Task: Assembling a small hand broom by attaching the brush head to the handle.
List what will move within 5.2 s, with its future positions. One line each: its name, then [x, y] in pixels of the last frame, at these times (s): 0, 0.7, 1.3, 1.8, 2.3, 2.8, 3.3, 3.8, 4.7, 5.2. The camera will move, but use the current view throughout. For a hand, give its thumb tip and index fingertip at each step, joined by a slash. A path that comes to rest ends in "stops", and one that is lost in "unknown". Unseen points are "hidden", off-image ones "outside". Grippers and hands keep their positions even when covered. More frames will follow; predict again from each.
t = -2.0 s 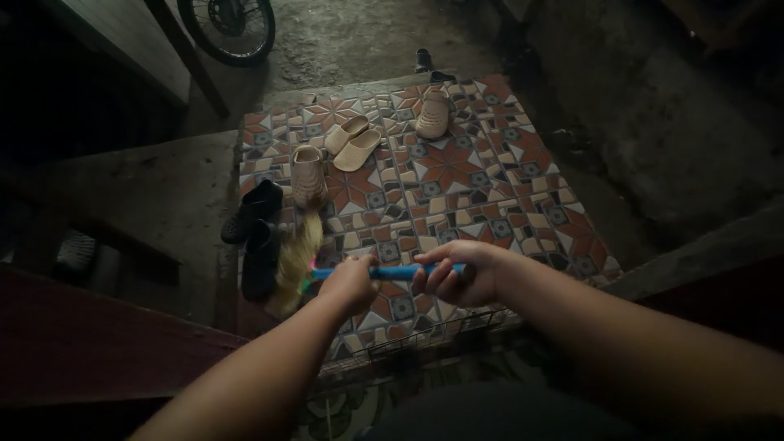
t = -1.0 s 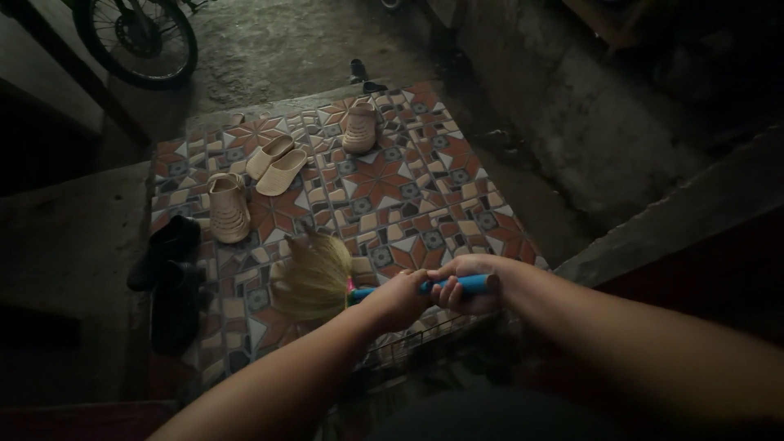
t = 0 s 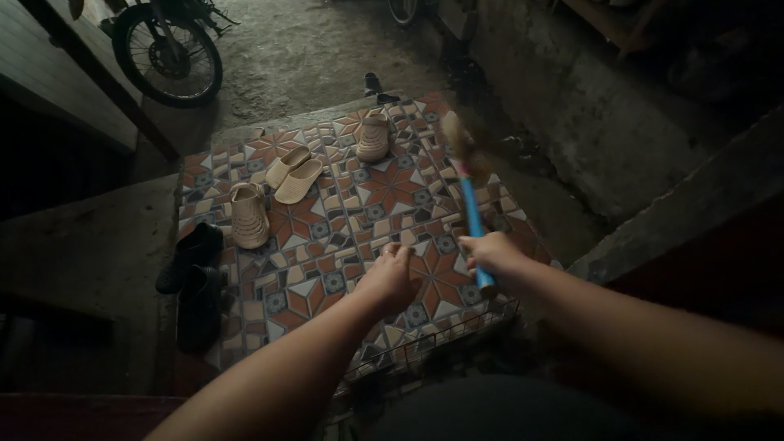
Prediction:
straw broom with blue handle: [467, 190] [388, 279] [471, 214] [361, 280] [480, 233] [339, 256] [353, 284] [455, 230] [313, 275] [323, 278]
left hand: [421, 284]/[416, 257] [389, 288]/[387, 243] [380, 263]/[383, 248] [341, 271]/[335, 238] [344, 274]/[340, 243] [329, 286]/[320, 252] [324, 298]/[315, 263] [347, 291]/[340, 258] [369, 254]/[353, 244] [336, 282]/[304, 256]
right hand: [468, 240]/[469, 246] [428, 273]/[422, 287] [481, 239]/[475, 247] [391, 274]/[390, 288] [475, 247]/[470, 255] [373, 257]/[371, 277] [378, 289]/[374, 303] [449, 245]/[448, 246] [363, 253]/[364, 279] [363, 279]/[364, 292]

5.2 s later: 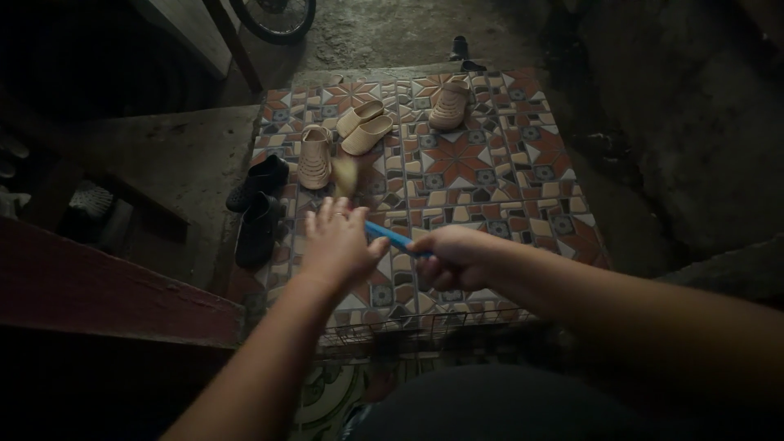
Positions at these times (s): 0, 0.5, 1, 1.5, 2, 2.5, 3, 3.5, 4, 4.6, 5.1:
straw broom with blue handle: [377, 230] [370, 243] [476, 202] [549, 152] [355, 206] [395, 220] [399, 227] [374, 219] [409, 228] [442, 229] [471, 229]
left hand: [389, 237]/[363, 206] [377, 261]/[359, 222] [416, 257]/[404, 218] [438, 257]/[426, 221] [425, 254]/[415, 196] [411, 258]/[405, 209] [411, 255]/[402, 210] [413, 265]/[404, 222] [415, 270]/[405, 235] [420, 270]/[414, 220] [469, 257]/[472, 233]
right hand: [416, 240]/[413, 253] [420, 245]/[416, 253] [508, 247]/[506, 246] [517, 234]/[544, 230] [447, 249]/[447, 260] [443, 211]/[439, 202] [420, 237]/[421, 220] [408, 254]/[410, 252] [428, 258]/[432, 253] [461, 261]/[452, 253] [458, 262]/[454, 236]

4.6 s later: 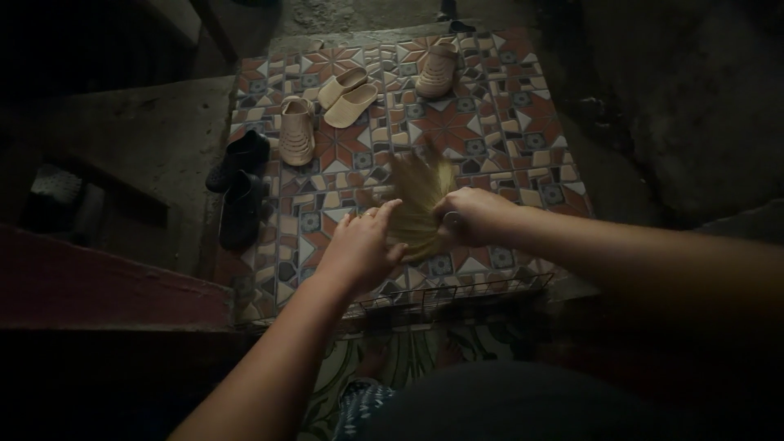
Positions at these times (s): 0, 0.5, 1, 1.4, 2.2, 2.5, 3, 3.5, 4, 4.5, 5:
straw broom with blue handle: [426, 206] [456, 205] [462, 217] [518, 214] [353, 159] [339, 210] [388, 201] [483, 228] [425, 155] [245, 196] [275, 234]
left hand: [402, 249]/[395, 197] [452, 236]/[455, 211] [432, 232]/[434, 215] [397, 220]/[399, 210] [395, 232]/[382, 210] [401, 252]/[401, 225] [373, 236]/[373, 215] [360, 249]/[353, 239] [320, 227]/[305, 216] [291, 230]/[293, 191] [329, 266]/[331, 251]
right hand: [445, 238]/[437, 230] [443, 239]/[439, 212] [449, 235]/[448, 232] [454, 228]/[455, 215] [373, 212]/[365, 188] [372, 246]/[370, 231] [383, 231]/[384, 218] [422, 251]/[417, 228] [378, 197]/[373, 184] [307, 225]/[302, 202] [344, 255]/[340, 245]

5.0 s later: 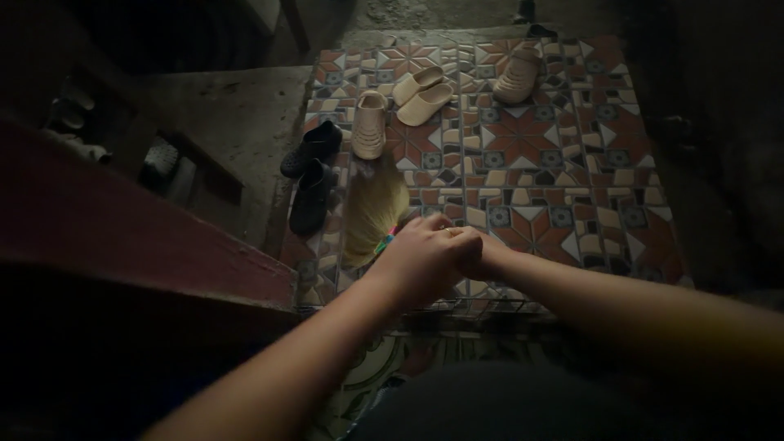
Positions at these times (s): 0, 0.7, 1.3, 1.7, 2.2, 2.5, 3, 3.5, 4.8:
straw broom with blue handle: [387, 230] [495, 217] [563, 225] [583, 223] [591, 228] [600, 238] [625, 244] [628, 246] [719, 219]
left hand: [458, 271]/[467, 257] [488, 249]/[487, 233] [559, 256]/[554, 242] [581, 248]/[571, 233] [601, 255]/[588, 237] [611, 264]/[599, 244] [640, 272]/[632, 251] [645, 272]/[635, 247] [658, 266]/[645, 247]
right hand: [441, 257]/[434, 247] [477, 252]/[473, 239] [539, 261]/[532, 240] [554, 258]/[546, 243] [568, 261]/[559, 240] [576, 266]/[567, 245] [596, 271]/[584, 247] [608, 253]/[589, 246] [637, 223]/[622, 237]

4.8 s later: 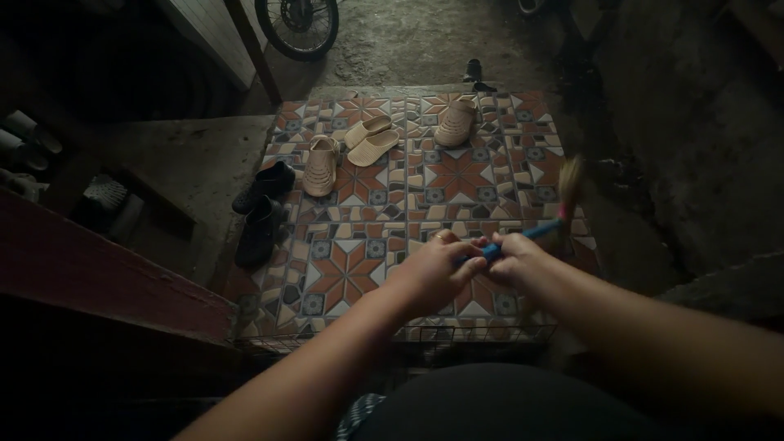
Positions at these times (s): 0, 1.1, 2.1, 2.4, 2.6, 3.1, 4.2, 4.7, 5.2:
straw broom with blue handle: [545, 228] [180, 244] [233, 254] [355, 260] [409, 258] [539, 245] [338, 250] [176, 258] [159, 237]
left hand: [477, 265]/[479, 252] [226, 245]/[235, 239] [258, 271]/[267, 261] [338, 262]/[342, 257] [379, 256]/[382, 253] [460, 243]/[461, 237] [297, 270]/[305, 289] [209, 257]/[237, 275] [218, 238]/[219, 250]
right hand: [500, 238]/[492, 252] [251, 237]/[244, 248] [310, 264]/[303, 276] [417, 263]/[412, 274] [468, 259]/[463, 268] [562, 265]/[562, 270] [332, 268]/[324, 280] [220, 252]/[219, 271] [241, 238]/[236, 249]

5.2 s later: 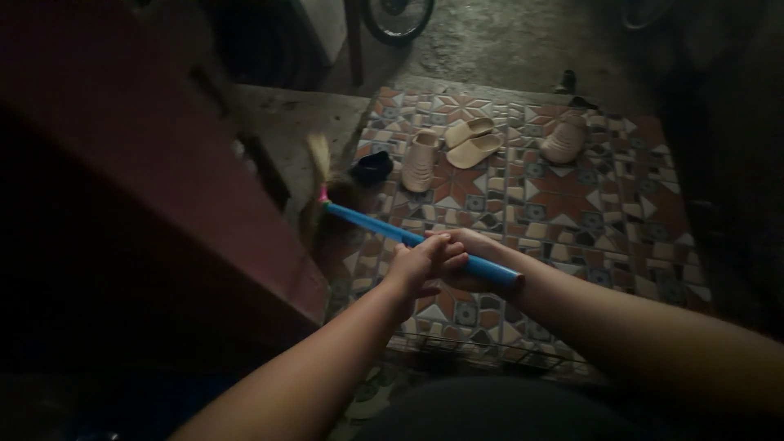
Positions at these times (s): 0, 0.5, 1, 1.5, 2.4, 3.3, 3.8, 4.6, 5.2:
straw broom with blue handle: [361, 219] [521, 266] [680, 267] [741, 253] [340, 237] [527, 242] [722, 263] [573, 240] [386, 218]
left hand: [444, 235]/[411, 242] [617, 282]/[606, 298] [716, 302]/[697, 315] [717, 278]/[694, 305] [397, 255]/[396, 261] [620, 280]/[604, 286] outside/[777, 326] [573, 272]/[577, 278] [442, 242]/[436, 258]
right hand: [432, 234]/[433, 245] [584, 282]/[577, 291] [702, 294]/[704, 302] [693, 275]/[688, 279] [372, 251]/[370, 274] [570, 248]/[567, 263] [702, 292]/[694, 309] [545, 261]/[541, 272] [398, 232]/[404, 249]

